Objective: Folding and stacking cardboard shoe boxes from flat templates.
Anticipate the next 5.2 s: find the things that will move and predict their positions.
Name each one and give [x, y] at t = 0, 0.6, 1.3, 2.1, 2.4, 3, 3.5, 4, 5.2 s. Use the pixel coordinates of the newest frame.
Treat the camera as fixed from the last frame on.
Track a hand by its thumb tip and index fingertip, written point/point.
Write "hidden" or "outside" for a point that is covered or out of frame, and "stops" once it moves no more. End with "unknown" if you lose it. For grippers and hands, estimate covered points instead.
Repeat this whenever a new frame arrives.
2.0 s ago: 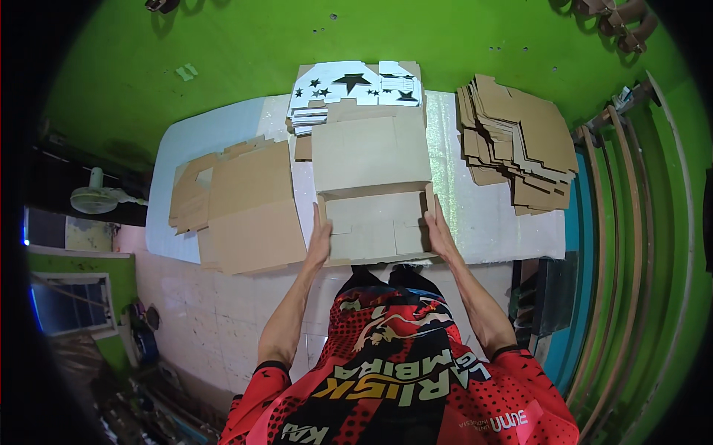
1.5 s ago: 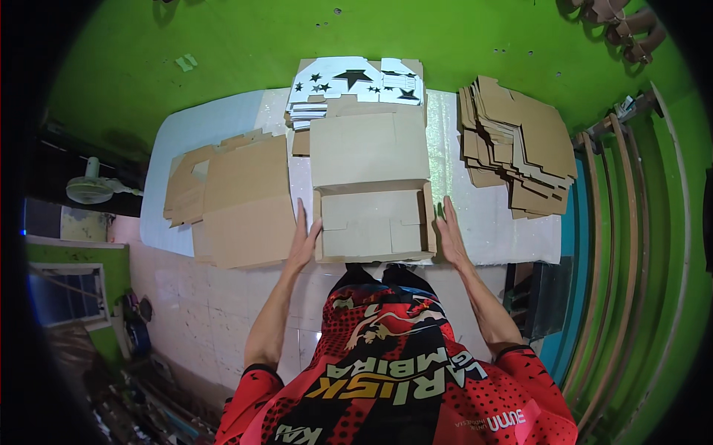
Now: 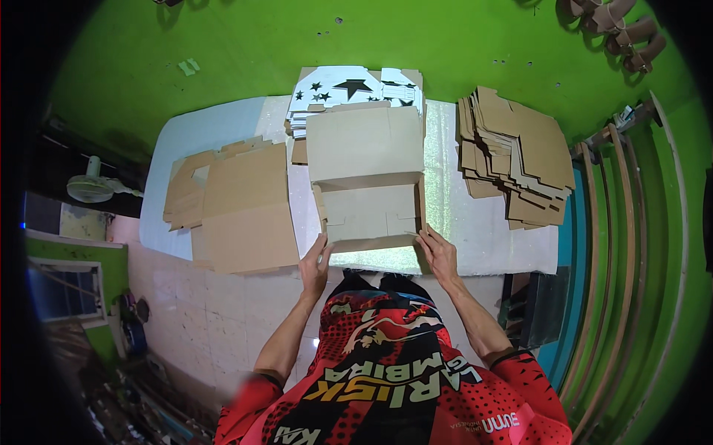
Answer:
brown cardboard shoe box: [370, 198] [364, 195] [369, 202] [366, 211] [365, 212] [367, 210] [367, 210] [367, 209] [361, 210]
left hand: [333, 252]/[320, 232] [309, 230]/[297, 214] [308, 174]/[325, 176] [303, 191]/[312, 176] [333, 236]/[327, 203] [347, 251]/[348, 228] [352, 248]/[348, 220] [343, 250]/[339, 224] [311, 216]/[305, 217]
right hand: [417, 242]/[421, 231] [432, 219]/[438, 209] [431, 161]/[413, 171] [430, 189]/[424, 185] [412, 229]/[417, 210] [390, 251]/[390, 233] [387, 254]/[385, 225] [391, 250]/[389, 223] [408, 211]/[423, 194]

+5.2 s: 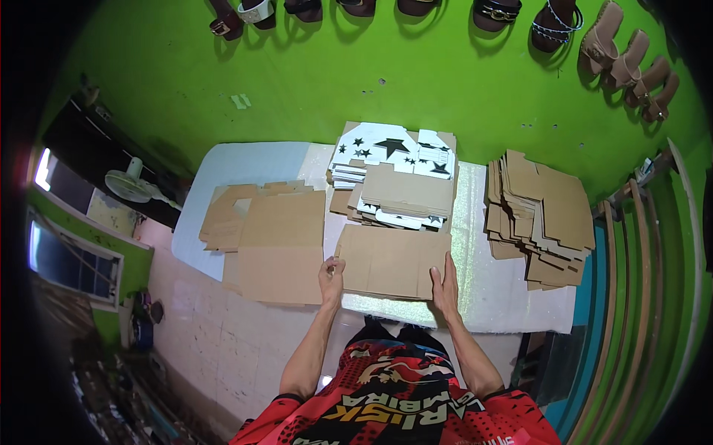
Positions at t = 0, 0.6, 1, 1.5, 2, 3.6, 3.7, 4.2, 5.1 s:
brown cardboard shoe box: [391, 263] [395, 264] [392, 263] [389, 263] [385, 273] [182, 227] [177, 213] [198, 161] [209, 158]
left hand: [343, 261]/[338, 262] [342, 260]/[345, 253] [345, 258]/[347, 252] [337, 263]/[327, 258] [357, 284]/[342, 275] [177, 263]/[169, 247] [173, 246]/[165, 232] [187, 194]/[184, 181] [200, 186]/[198, 173]
right hand: [434, 268]/[450, 253] [442, 267]/[448, 257] [440, 265]/[446, 254] [441, 260]/[445, 248] [436, 309]/[432, 285] [204, 260]/[194, 247] [195, 239]/[187, 228] [203, 193]/[201, 182] [212, 189]/[216, 176]

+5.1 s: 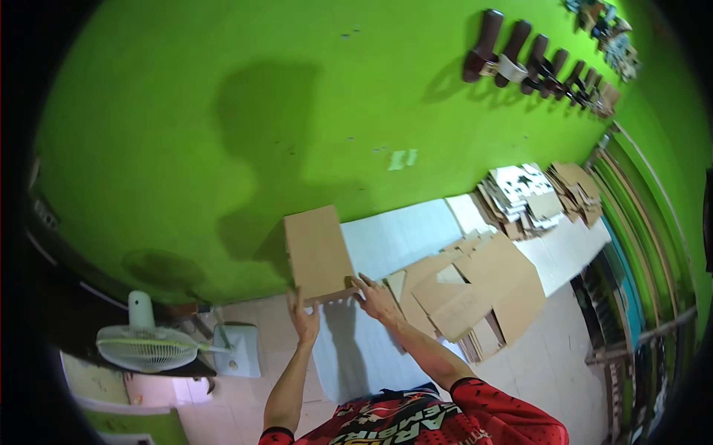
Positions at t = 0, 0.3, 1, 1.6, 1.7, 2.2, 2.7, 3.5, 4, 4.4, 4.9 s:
brown cardboard shoe box template: [487, 288] [487, 288] [462, 292] [490, 254] [505, 234] [517, 235] [509, 252] [435, 338] [432, 338] [430, 337] [450, 332]
stack of flat brown box templates: [457, 256] [457, 256] [454, 279] [498, 241] [518, 221] [534, 254] stops
left hand: [320, 299]/[305, 284] [353, 321]/[335, 311] [380, 310]/[382, 313] [413, 283]/[409, 280] [437, 256]/[427, 252] [464, 270]/[442, 266] [435, 280]/[419, 282] [366, 368]/[340, 358] [377, 353]/[357, 335] [379, 347]/[366, 339] [410, 327]/[395, 317]
right hand: [362, 291]/[359, 273] [409, 288]/[415, 270] [493, 265]/[501, 279] [527, 232]/[524, 240] [547, 211]/[548, 212] [506, 270]/[519, 240] [496, 289]/[501, 262] [448, 358]/[448, 343] [435, 363]/[436, 345] [431, 373]/[426, 352] [481, 295]/[484, 283]

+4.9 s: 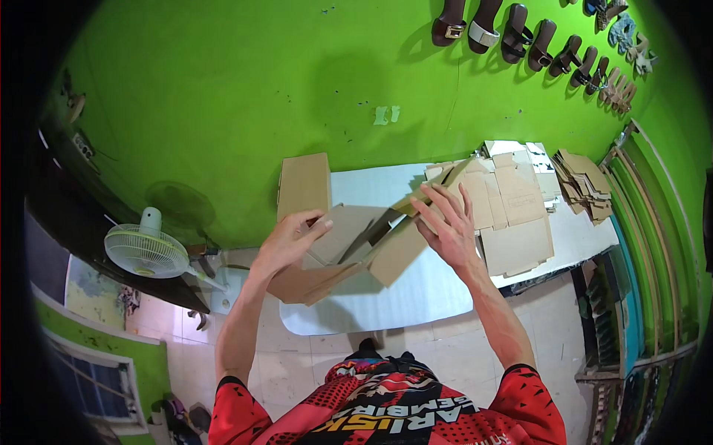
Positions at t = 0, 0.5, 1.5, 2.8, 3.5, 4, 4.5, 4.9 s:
brown cardboard shoe box template: [368, 239] [391, 251] [393, 252] [406, 271] [394, 273] [386, 274] [390, 276] [390, 269]
left hand: [333, 226]/[330, 223] [357, 237]/[353, 232] [363, 200]/[362, 193] [380, 291]/[347, 261] [333, 269]/[316, 260] [367, 294]/[316, 276] [351, 292]/[312, 274] [351, 294]/[335, 273]
right hand: [419, 223]/[417, 207] [440, 283]/[434, 272] [414, 306]/[407, 294] [440, 258]/[452, 232] [454, 264]/[458, 251] [425, 264]/[437, 232] [458, 251]/[457, 234] [420, 258]/[410, 230]

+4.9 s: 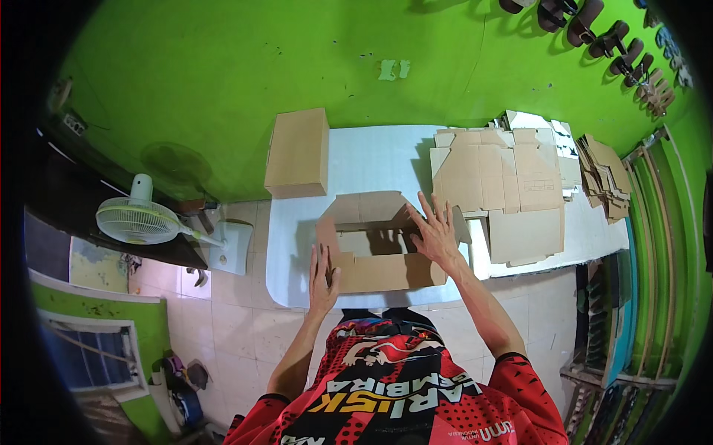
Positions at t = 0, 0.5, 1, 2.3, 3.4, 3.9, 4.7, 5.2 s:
brown cardboard shoe box template: [381, 247] [386, 248] [384, 252] [385, 251] [377, 251] [377, 253] [376, 223] [373, 239]
left hand: [338, 271]/[322, 247] [337, 255]/[313, 236] [353, 261]/[327, 236] [355, 255]/[329, 229] [392, 287]/[388, 262] [398, 287]/[397, 249] [296, 228]/[308, 228] [318, 302]/[313, 277]
right hand: [417, 237]/[408, 206] [430, 250]/[440, 231] [428, 262]/[449, 241] [425, 239]/[440, 226] [386, 248]/[384, 213] [387, 240]/[387, 214] [459, 198]/[445, 195] [446, 261]/[438, 260]

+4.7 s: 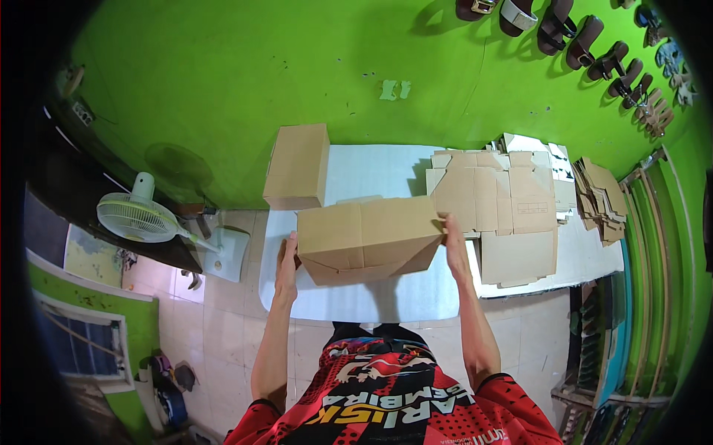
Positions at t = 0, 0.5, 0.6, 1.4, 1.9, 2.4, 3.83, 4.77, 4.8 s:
brown cardboard shoe box template: [369, 239] [365, 256] [369, 259] [368, 261] [368, 261] [367, 259] [367, 270] stops
left hand: [291, 240]/[302, 240] [308, 313]/[305, 289] [307, 313]/[307, 291] [313, 292]/[304, 278] [310, 268]/[307, 269] [316, 240]/[315, 229] [347, 308]/[344, 285] [339, 305]/[319, 268] [338, 303]/[314, 268]
right hand: [450, 218]/[437, 215] [436, 279]/[428, 279] [435, 277]/[430, 276] [421, 279]/[429, 267] [426, 269]/[432, 265] [423, 234]/[419, 231] [391, 307]/[392, 287] [394, 306]/[400, 276] [395, 305]/[402, 274]

